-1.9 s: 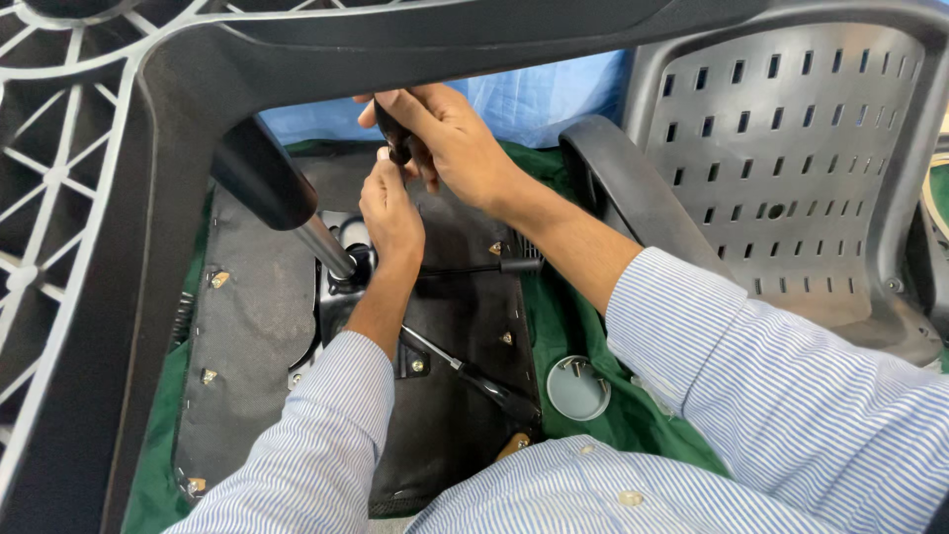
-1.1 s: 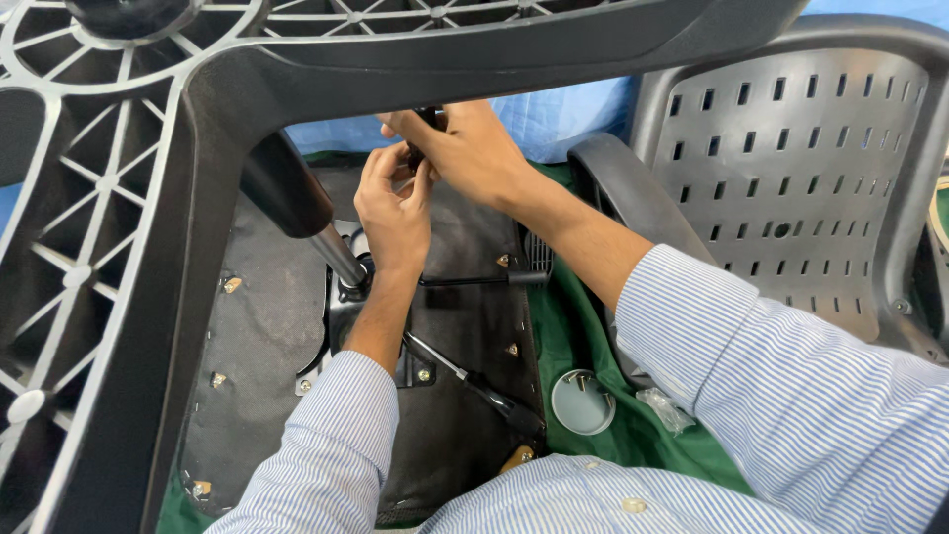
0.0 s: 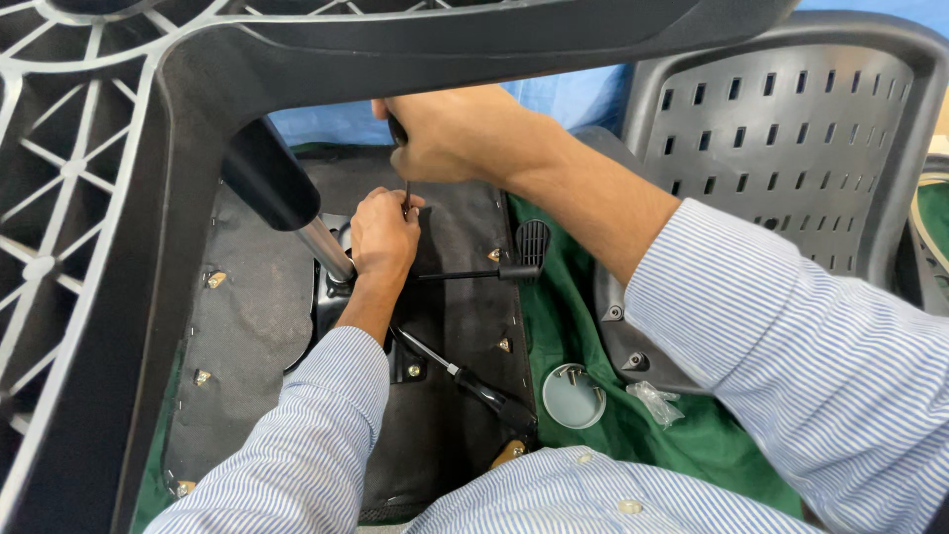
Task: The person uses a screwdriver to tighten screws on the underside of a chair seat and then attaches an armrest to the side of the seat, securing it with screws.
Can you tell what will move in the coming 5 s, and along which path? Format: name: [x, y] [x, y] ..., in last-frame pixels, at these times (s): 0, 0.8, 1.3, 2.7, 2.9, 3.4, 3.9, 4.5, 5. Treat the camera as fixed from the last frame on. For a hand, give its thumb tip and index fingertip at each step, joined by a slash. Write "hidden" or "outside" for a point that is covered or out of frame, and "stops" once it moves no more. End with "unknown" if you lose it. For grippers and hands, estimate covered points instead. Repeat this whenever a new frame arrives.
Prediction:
black-handled screwdriver: [403, 147] [412, 160] [404, 147] [417, 152] [414, 151] [425, 156] [423, 160] [382, 155] [408, 136]
right hand: [408, 150]/[396, 115] [386, 134]/[404, 102] [401, 133]/[398, 112] [405, 125]/[402, 96] [423, 137]/[412, 104] [406, 135]/[430, 108] [430, 138]/[429, 116] [392, 160]/[396, 132] [404, 108]/[427, 103]

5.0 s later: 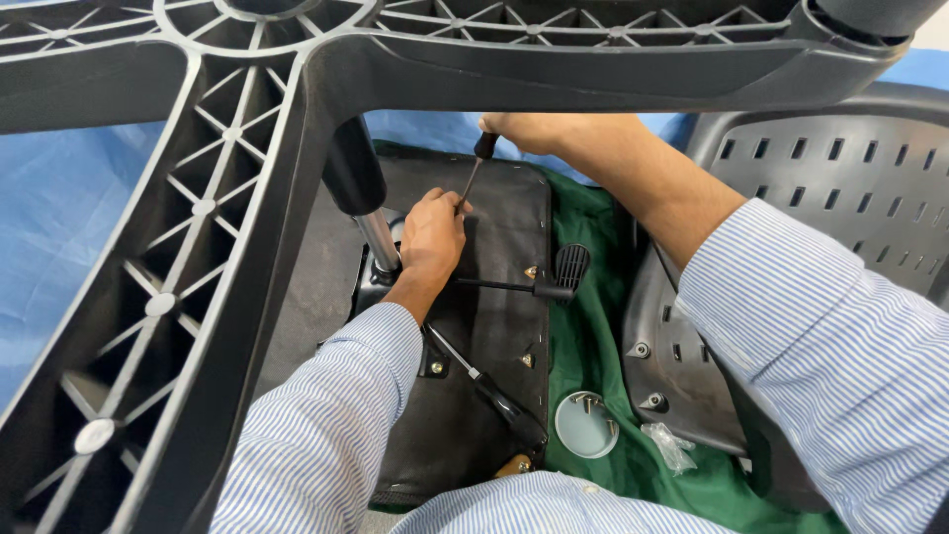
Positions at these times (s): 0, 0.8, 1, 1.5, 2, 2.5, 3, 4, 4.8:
black-handled screwdriver: [485, 147] [485, 159] [494, 160] [472, 161] [487, 159] [477, 165] [482, 170] [484, 168] [495, 149]
right hand: [489, 122]/[509, 121] [478, 143]/[502, 117] [496, 140]/[516, 121] [460, 144]/[482, 117] [496, 145]/[491, 114] [468, 145]/[498, 121] [490, 159]/[493, 142] [502, 166]/[502, 138] [495, 118]/[539, 131]

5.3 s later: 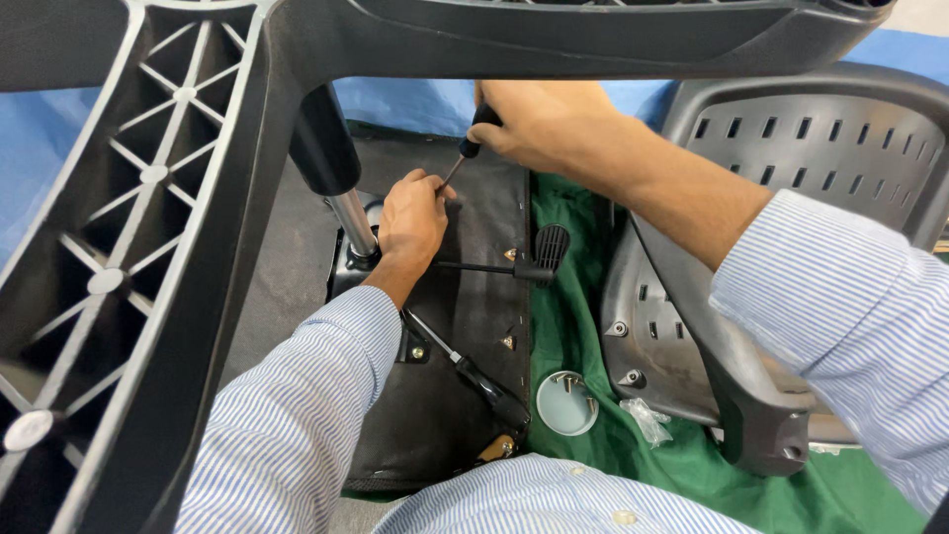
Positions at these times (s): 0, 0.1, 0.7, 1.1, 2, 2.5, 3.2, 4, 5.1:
black-handled screwdriver: [469, 147] [468, 150] [471, 139] [479, 144] [467, 154] [462, 146] [460, 129] [460, 144] [467, 141]
right hand: [475, 135]/[493, 104] [461, 129]/[498, 109] [477, 120]/[493, 98] [503, 134]/[511, 103] [488, 147]/[490, 118] [451, 120]/[493, 128] [458, 102]/[473, 102] [447, 122]/[484, 102] [460, 107]/[488, 100]

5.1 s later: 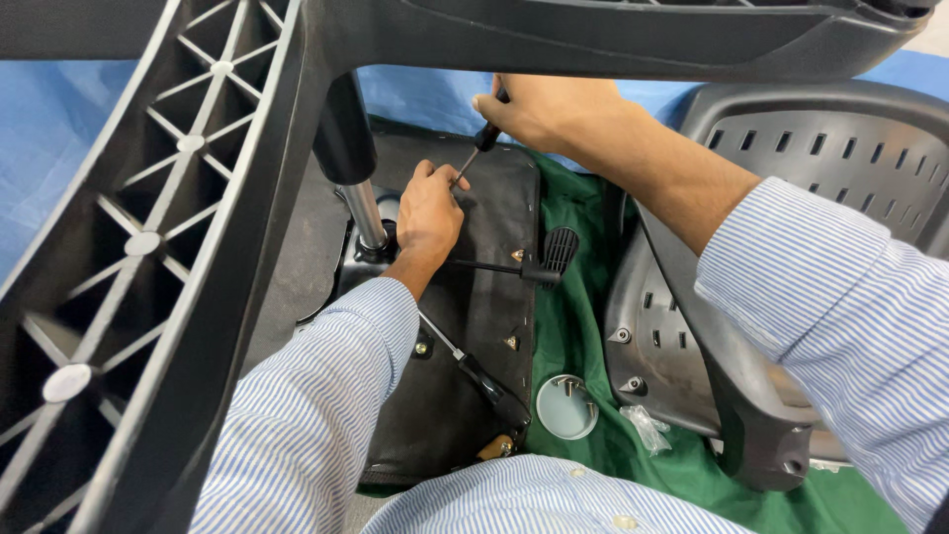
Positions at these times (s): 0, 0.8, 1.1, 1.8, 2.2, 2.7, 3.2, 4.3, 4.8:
black-handled screwdriver: [485, 139] [467, 143] [475, 145] [480, 156] [476, 149] [486, 134] [486, 144] [484, 136] [516, 148]
right hand: [480, 106]/[507, 101] [479, 144]/[487, 114] [485, 135]/[487, 103] [501, 143]/[495, 118] [491, 144]/[487, 113] [496, 125]/[502, 96] [502, 143]/[509, 101] [494, 132]/[489, 103] [525, 121]/[547, 120]

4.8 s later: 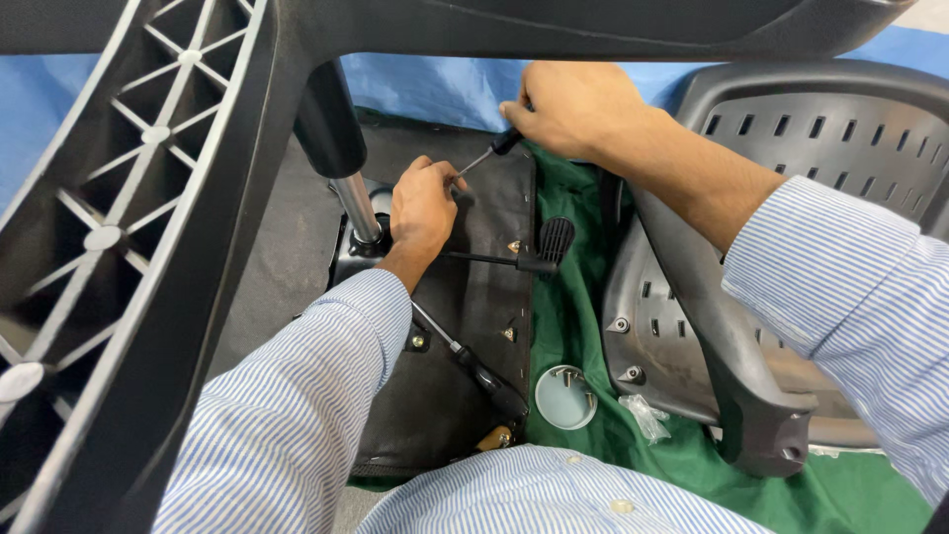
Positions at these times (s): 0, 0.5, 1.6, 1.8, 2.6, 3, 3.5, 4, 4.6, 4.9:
black-handled screwdriver: [503, 142] [464, 130] [474, 127] [471, 130] [487, 144] [475, 153] [484, 157] [463, 145] [480, 135] [478, 139]
left hand: [446, 190]/[458, 189] [444, 191]/[457, 187] [441, 191]/[458, 185] [444, 193]/[454, 183] [446, 193]/[458, 189] [450, 194]/[462, 191] [446, 193]/[460, 191] [444, 193]/[458, 189] [452, 218]/[432, 189] [451, 217]/[433, 203]
right hand: [510, 114]/[534, 112] [451, 103]/[486, 92] [485, 114]/[489, 81] [457, 97]/[492, 85] [485, 111]/[516, 102] [478, 146]/[494, 119] [507, 150]/[522, 122] [445, 112]/[475, 102] [473, 105]/[500, 105] [502, 137]/[518, 116]

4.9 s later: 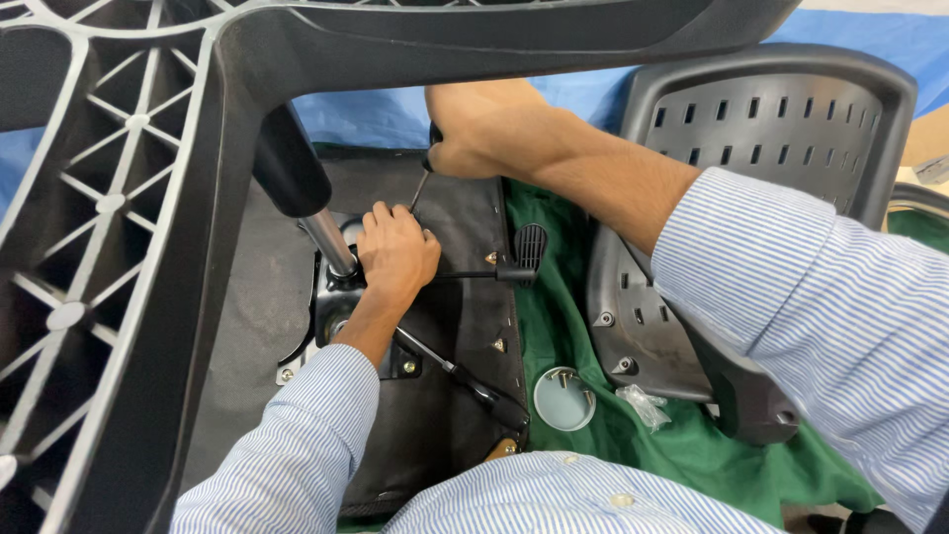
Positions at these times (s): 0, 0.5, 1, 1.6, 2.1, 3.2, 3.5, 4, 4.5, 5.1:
black-handled screwdriver: [432, 157] [408, 150] [402, 156] [405, 159] [408, 158] [456, 276] [470, 279] [527, 255] [647, 207] [663, 237]
small metal screw: hidden [413, 213] hidden hidden hidden [399, 199] stops
left hand: [423, 233]/[403, 222] [406, 211]/[403, 210] [414, 203]/[400, 208] [414, 206]/[407, 209] [409, 209]/[410, 209] [424, 238]/[413, 219] [427, 238]/[421, 237] [467, 314]/[467, 291] [515, 345]/[520, 331] [512, 345]/[506, 339]
right hand: [455, 152]/[468, 130] [396, 138]/[409, 107] [397, 142]/[408, 116] [405, 146]/[416, 121] [394, 144]/[426, 127] [460, 295]/[464, 304] [482, 311]/[474, 312] [536, 282]/[537, 302] [640, 238]/[652, 257] [661, 275]/[652, 287]

